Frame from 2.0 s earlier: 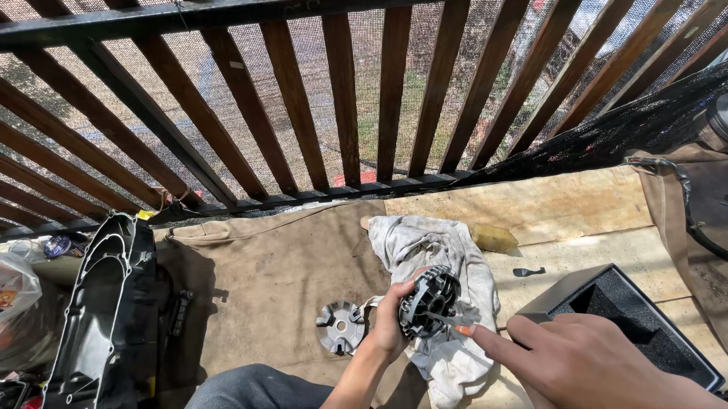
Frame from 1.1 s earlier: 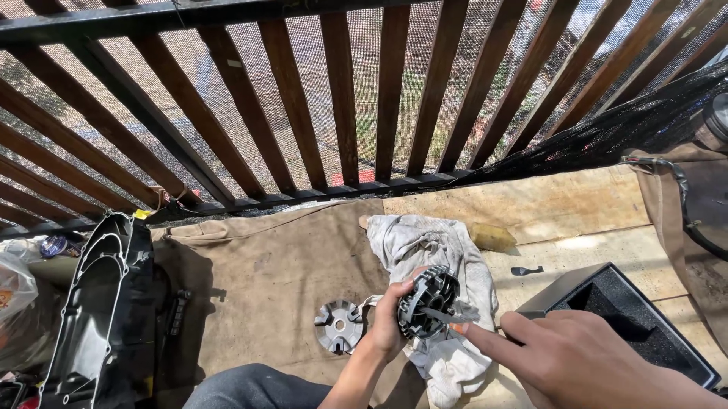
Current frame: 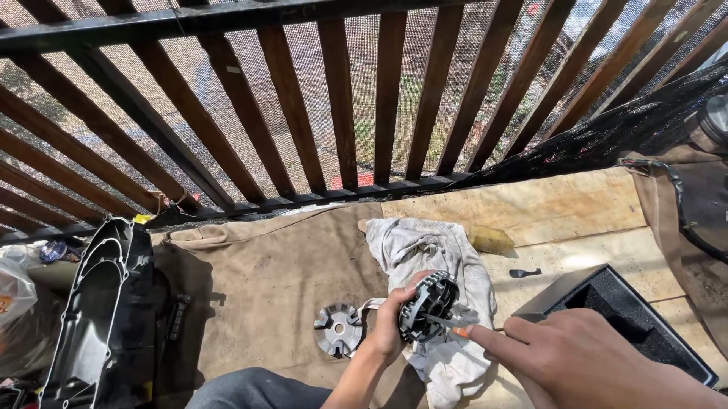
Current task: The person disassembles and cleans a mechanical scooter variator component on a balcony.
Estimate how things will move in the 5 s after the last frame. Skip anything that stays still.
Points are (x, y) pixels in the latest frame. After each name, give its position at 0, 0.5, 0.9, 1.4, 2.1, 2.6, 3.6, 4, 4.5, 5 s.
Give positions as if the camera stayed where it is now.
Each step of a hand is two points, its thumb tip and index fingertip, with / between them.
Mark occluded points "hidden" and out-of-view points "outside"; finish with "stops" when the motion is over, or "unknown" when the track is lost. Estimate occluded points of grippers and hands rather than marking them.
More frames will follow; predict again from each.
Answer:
finned metal variator pulley: (428, 308) (432, 309) (431, 309) (429, 307) (431, 308) (431, 306) (430, 306) (427, 304) (411, 294) (416, 287)
orange-handled knife: (461, 331) (463, 325) (462, 328) (459, 328) (459, 330) (461, 322) (463, 329) (459, 319) (460, 309) (465, 303)
left hand: (409, 286)/(439, 273) (413, 287)/(446, 279) (412, 285)/(444, 277) (408, 285)/(442, 274) (411, 285)/(441, 277) (415, 285)/(444, 279) (416, 282)/(442, 275) (404, 281)/(437, 273) (374, 270)/(428, 262) (398, 304)/(382, 233)
right hand: (518, 372)/(463, 327) (523, 354)/(466, 321) (518, 364)/(465, 326) (524, 362)/(462, 327) (518, 364)/(465, 327) (520, 351)/(461, 318) (524, 367)/(470, 324) (511, 354)/(462, 320) (514, 349)/(467, 307) (489, 318)/(487, 305)

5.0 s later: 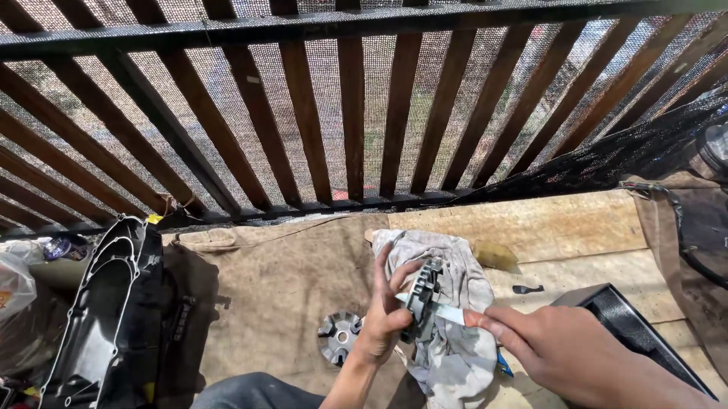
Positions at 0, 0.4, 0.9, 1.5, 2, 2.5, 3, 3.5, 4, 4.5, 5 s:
orange-handled knife: (470, 318) (465, 326) (469, 325) (472, 322) (474, 329) stops
left hand: (405, 316)/(389, 244) (410, 328)/(370, 237) (407, 323)/(360, 238) (405, 324)/(366, 238) (404, 322)/(367, 237) (402, 318)/(366, 235) (397, 324)/(371, 237) (404, 324)/(369, 238) (404, 327)/(372, 240) (404, 330)/(372, 241) (411, 332)/(375, 241)
right hand: (493, 334)/(492, 320) (484, 338)/(472, 356) (485, 318)/(483, 368) (481, 309)/(475, 333) (477, 332)/(484, 357) (481, 314)/(478, 339) (483, 332)/(485, 331) (486, 347)/(488, 369) (482, 317)/(484, 337) (483, 342)/(486, 331) (479, 356)/(476, 353)

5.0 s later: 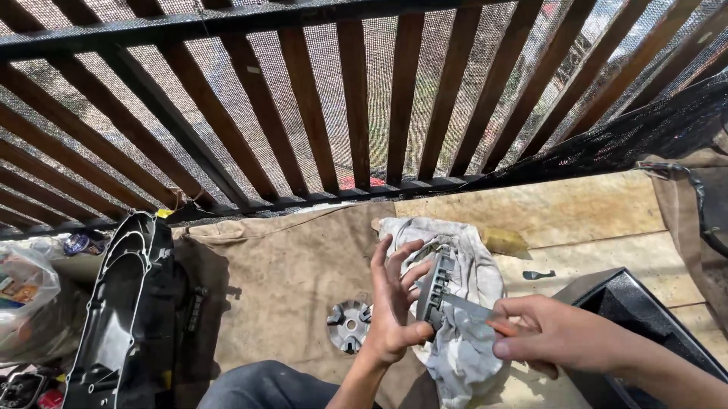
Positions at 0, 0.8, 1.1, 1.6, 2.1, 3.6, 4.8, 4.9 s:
orange-handled knife: (495, 320) (495, 313) (494, 322) (491, 329) (496, 304) (491, 313) (488, 319) (489, 310)
left hand: (425, 328)/(386, 234) (412, 322)/(380, 232) (417, 321)/(379, 232) (413, 313)/(380, 233) (411, 316)/(381, 235) (410, 302)/(392, 233) (414, 307)/(392, 235) (416, 306)/(393, 234)
right hand: (496, 350)/(492, 347) (493, 322)/(504, 333) (496, 340)/(509, 361) (493, 325)/(507, 364) (493, 313)/(498, 317) (486, 333)/(493, 337) (489, 338)/(505, 353) (489, 332)/(500, 343)

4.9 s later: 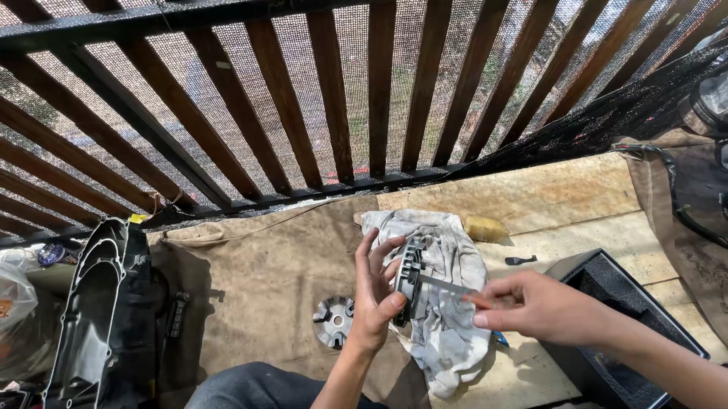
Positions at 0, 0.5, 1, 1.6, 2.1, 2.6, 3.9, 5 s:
finned metal variator pulley: (407, 282) (407, 283) (406, 284) (408, 285) (413, 284) (415, 285) (413, 292) (417, 294)
orange-handled knife: (473, 297) (471, 301) (475, 305) (482, 297) (479, 298) (478, 309) (469, 305) (466, 314)
right hand: (473, 318)/(485, 328) (473, 323)/(464, 320) (480, 329)/(489, 331) (488, 290)/(488, 308) (486, 306)/(479, 304) (483, 325)/(486, 333) (473, 312)/(476, 307) (469, 327)/(470, 334)

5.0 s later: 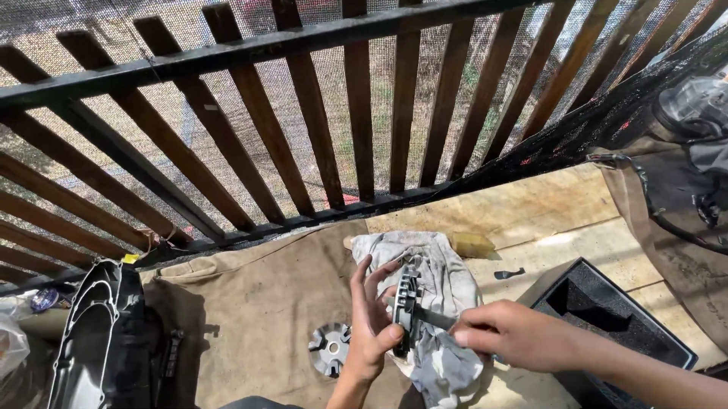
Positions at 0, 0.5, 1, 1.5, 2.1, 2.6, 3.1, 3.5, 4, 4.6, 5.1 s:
finned metal variator pulley: (406, 310) (407, 310) (404, 310) (404, 311) (406, 311) (403, 311) (406, 308) (411, 313) (424, 317) stops
orange-handled knife: (456, 326) (462, 321) (461, 313) (464, 308) (456, 310) (454, 308) (470, 320) (470, 311) (463, 324) (464, 329) (455, 316)
left hand: (397, 324)/(367, 253) (401, 327)/(368, 254) (394, 327)/(365, 254) (398, 327)/(366, 254) (401, 331)/(367, 256) (393, 333)/(366, 255) (401, 337)/(360, 254) (407, 347)/(368, 256) (432, 356)/(379, 261) (425, 354)/(341, 261) (422, 350)/(341, 266)
right hand: (459, 339)/(461, 346) (464, 312)/(464, 326) (463, 315)/(472, 324) (468, 315)/(473, 314) (464, 303)/(462, 293) (463, 318)/(469, 318) (474, 318)/(496, 354) (476, 311)/(477, 318) (467, 326)/(475, 339) (465, 339)/(474, 342) (462, 328)/(474, 319)

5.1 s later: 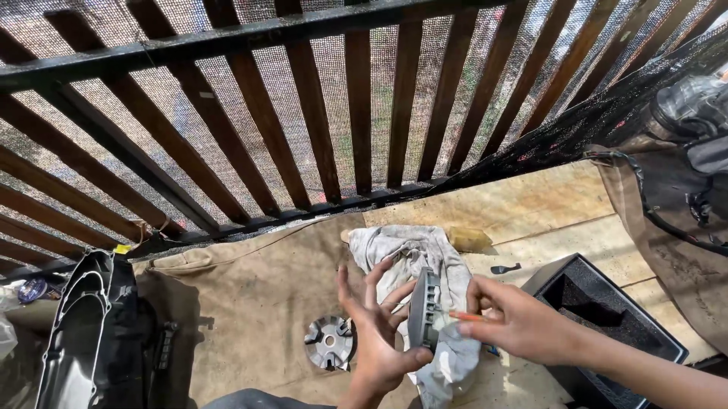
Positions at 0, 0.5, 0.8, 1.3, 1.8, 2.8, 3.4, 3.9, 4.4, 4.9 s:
orange-handled knife: (455, 315) (457, 323) (460, 317) (470, 322) (472, 314) (457, 327) stops
left hand: (423, 351)/(340, 264) (425, 351)/(333, 265) (422, 351)/(328, 266) (434, 349)/(331, 267) (421, 348)/(326, 266) (424, 353)/(329, 267) (427, 366)/(330, 277) (418, 351)/(327, 273) (414, 350)/(324, 274) (430, 353)/(332, 277)
right hand: (463, 327)/(474, 318) (464, 333)/(469, 346) (463, 322)/(470, 326) (469, 339)/(466, 334) (475, 328)/(480, 315) (462, 329)/(461, 339) (462, 343)/(484, 364) (461, 335)/(470, 352) (457, 321)/(460, 339) (460, 318)/(464, 336)

